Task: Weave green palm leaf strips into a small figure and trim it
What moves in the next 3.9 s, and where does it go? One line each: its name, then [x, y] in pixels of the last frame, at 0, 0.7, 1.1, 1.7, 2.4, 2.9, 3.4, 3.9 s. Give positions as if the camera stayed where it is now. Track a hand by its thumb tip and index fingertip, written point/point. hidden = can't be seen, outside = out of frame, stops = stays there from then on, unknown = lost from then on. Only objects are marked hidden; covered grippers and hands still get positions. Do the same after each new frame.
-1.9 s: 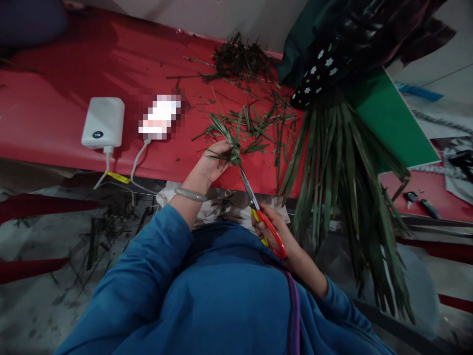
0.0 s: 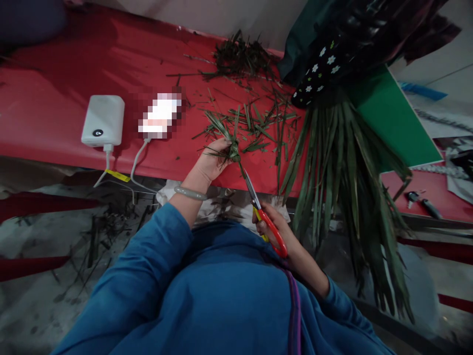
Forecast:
red and yellow handled scissors: [262, 213] [260, 212] [260, 212] [261, 213] [261, 211] [261, 211] [256, 216] [283, 156]
left hand: [230, 142]/[231, 142] [230, 142]/[230, 144] [230, 142]/[230, 143] [230, 143]/[230, 144] [232, 145]/[231, 144] [233, 146]/[231, 146] [233, 140]/[230, 142] [244, 152]/[241, 148]
right hand: [256, 221]/[252, 205] [255, 222]/[252, 206] [255, 221]/[251, 207] [254, 220]/[252, 206] [252, 218]/[252, 202] [253, 217]/[252, 203] [249, 225]/[246, 207] [267, 164]/[278, 144]

